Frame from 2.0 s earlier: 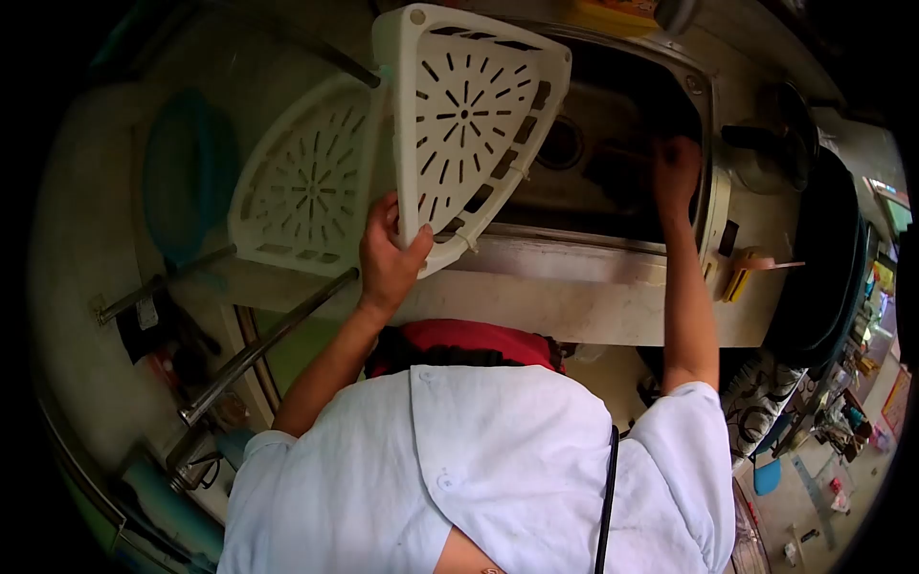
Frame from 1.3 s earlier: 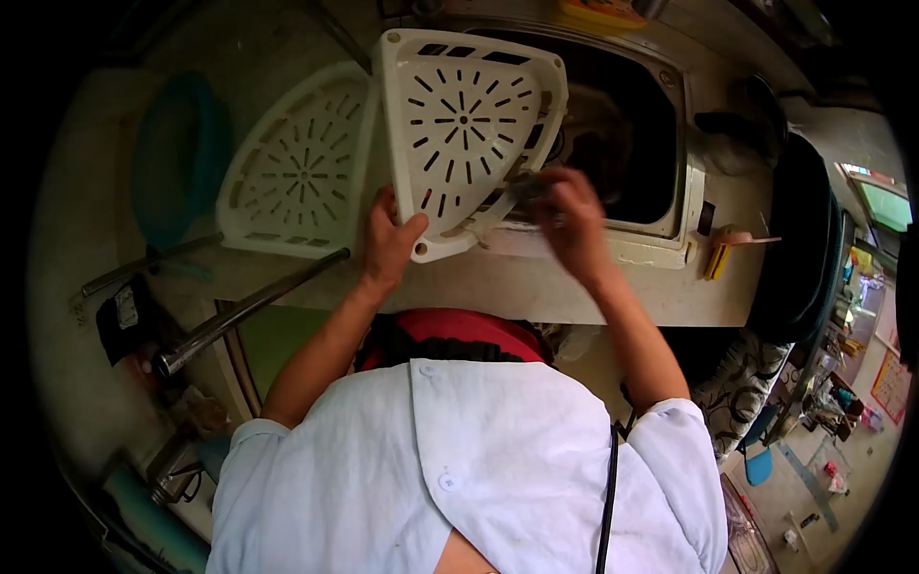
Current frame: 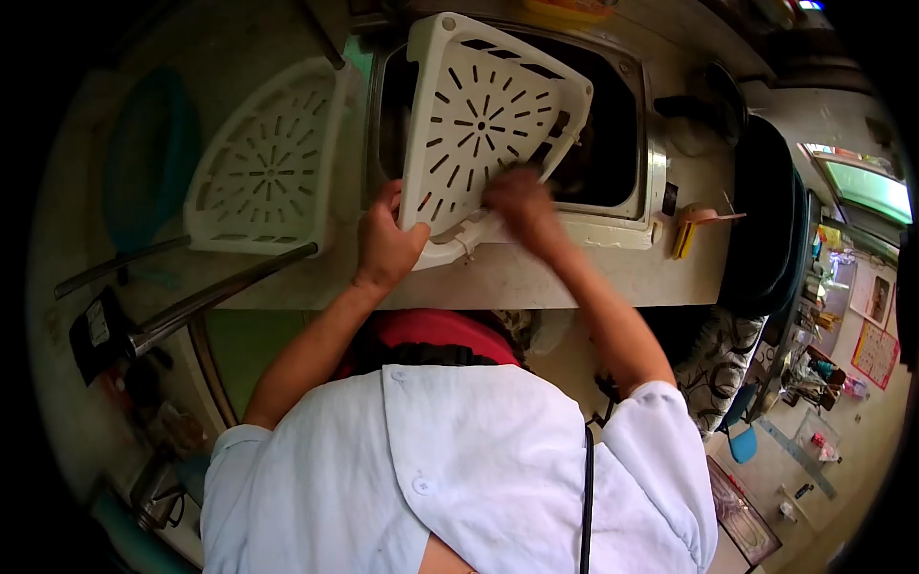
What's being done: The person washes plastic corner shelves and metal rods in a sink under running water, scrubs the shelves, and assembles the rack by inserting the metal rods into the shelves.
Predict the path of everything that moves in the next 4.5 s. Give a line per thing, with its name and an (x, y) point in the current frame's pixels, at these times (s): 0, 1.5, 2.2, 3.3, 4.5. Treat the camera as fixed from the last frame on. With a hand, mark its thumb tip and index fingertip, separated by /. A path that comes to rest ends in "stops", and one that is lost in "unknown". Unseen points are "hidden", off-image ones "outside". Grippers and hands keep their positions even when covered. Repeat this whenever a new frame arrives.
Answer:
white plastic corner shelf with hooks: (482, 126) (494, 125) (496, 135) (503, 130) (473, 125)
steel wool scrubber: (500, 187) (523, 183) (491, 214) (540, 190) (527, 195)
left hand: (420, 220)/(416, 188) (424, 215)/(418, 175) (425, 222)/(420, 156) (435, 212)/(431, 153) (438, 189)/(428, 157)
right hand: (491, 221)/(482, 215) (524, 197)/(520, 181) (506, 219)/(501, 213) (541, 192)/(542, 186) (528, 203)/(528, 197)

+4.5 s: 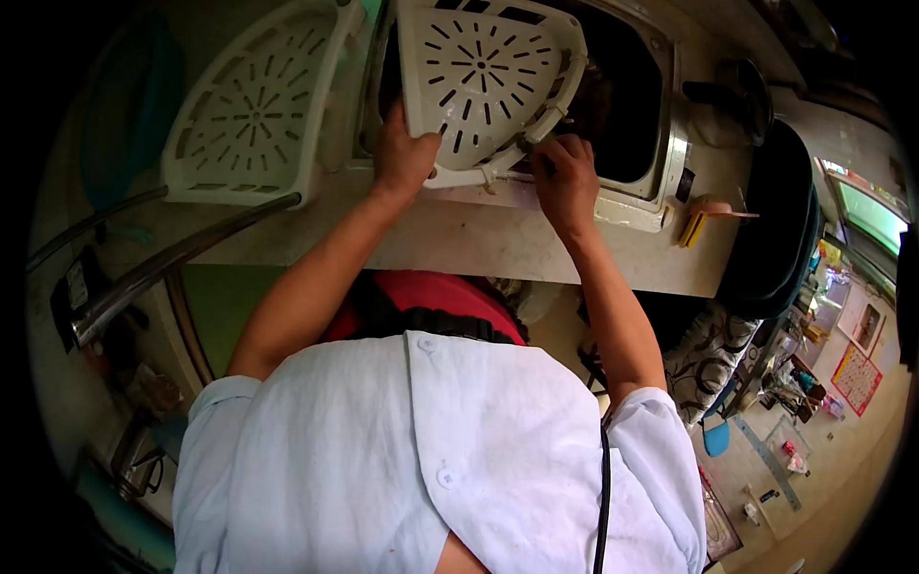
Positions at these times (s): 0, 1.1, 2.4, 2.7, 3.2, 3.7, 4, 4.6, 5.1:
white plastic corner shelf with hooks: (481, 69) (536, 70) (536, 128) (535, 155) (523, 146) (531, 133) (524, 121) (539, 91) (528, 95)
steel wool scrubber: (534, 152) (450, 167) (479, 145) (508, 100) (530, 67) (613, 106) (571, 102) (640, 79) outside
left hand: (433, 135)/(425, 99) (455, 140)/(447, 115) (430, 134)/(448, 125) (436, 148)/(448, 128) (441, 187)/(444, 137) (434, 185)/(438, 133) (433, 183)/(436, 131) (410, 169)/(449, 126) (442, 65)/(455, 11)
right hand: (534, 161)/(535, 154) (455, 180)/(460, 183) (441, 191)/(437, 192) (500, 112)/(492, 105) (542, 83)/(543, 73) (600, 120)/(599, 113) (535, 104)/(533, 97) (639, 60)/(634, 55) outside

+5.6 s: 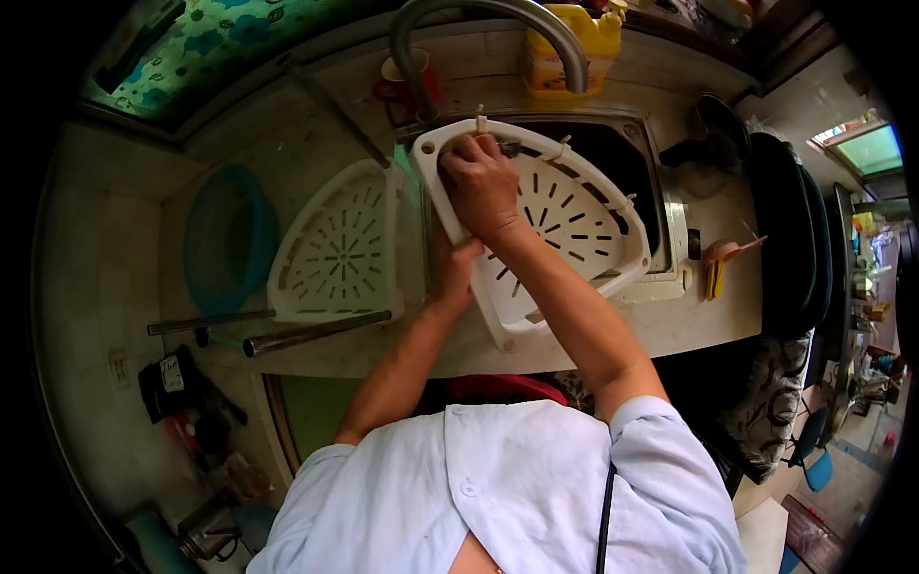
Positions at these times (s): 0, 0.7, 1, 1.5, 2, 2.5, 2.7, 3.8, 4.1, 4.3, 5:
white plastic corner shelf with hooks: (541, 232) (527, 239) (528, 234) (562, 212) (625, 216) (559, 184) (551, 176) (544, 167) (531, 179) (527, 180) (554, 212)
steel wool scrubber: (495, 148) (557, 156) hidden hidden hidden hidden hidden hidden hidden hidden hidden
metal faucet lever: (406, 132) (406, 132) (396, 115) (387, 122) (387, 122) (387, 122) (387, 122) (387, 122) (387, 122) (387, 122) (399, 123)
left hand: (483, 242)/(464, 191) (465, 239)/(455, 211) (479, 226)/(469, 210) (502, 209)/(495, 187) (554, 202)/(562, 198) (499, 181)/(505, 169) (488, 170)/(490, 152) (483, 204)/(485, 205) (482, 241)/(486, 239) (448, 244)/(459, 238) (406, 119)/(386, 108)
right hand: (462, 162)/(464, 156) (563, 139)/(564, 111) (393, 125)/(388, 111) (436, 135)/(423, 125) (537, 130)/(533, 115) (605, 144)/(604, 105) (599, 138)/(604, 122) (541, 140)/(535, 128) (509, 180)/(496, 164) (488, 190)/(482, 177) (588, 199)/(565, 178)

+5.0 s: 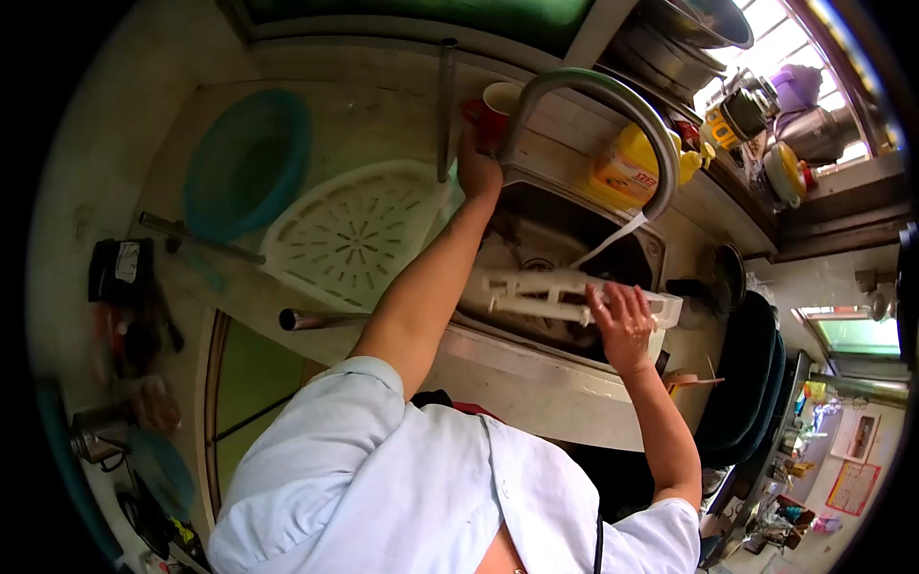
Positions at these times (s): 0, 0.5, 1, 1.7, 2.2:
white plastic corner shelf with hooks: (574, 300) (565, 285) (553, 330) (703, 168) (458, 20)
left hand: (480, 150)/(467, 128) (474, 274)/(479, 226) (408, 354)/(435, 347) (366, 405)/(389, 399) (100, 226)/(130, 142)
right hand: (606, 301)/(598, 278) (633, 313)/(622, 288) (623, 333)/(613, 310) (786, 262)/(804, 236) outside

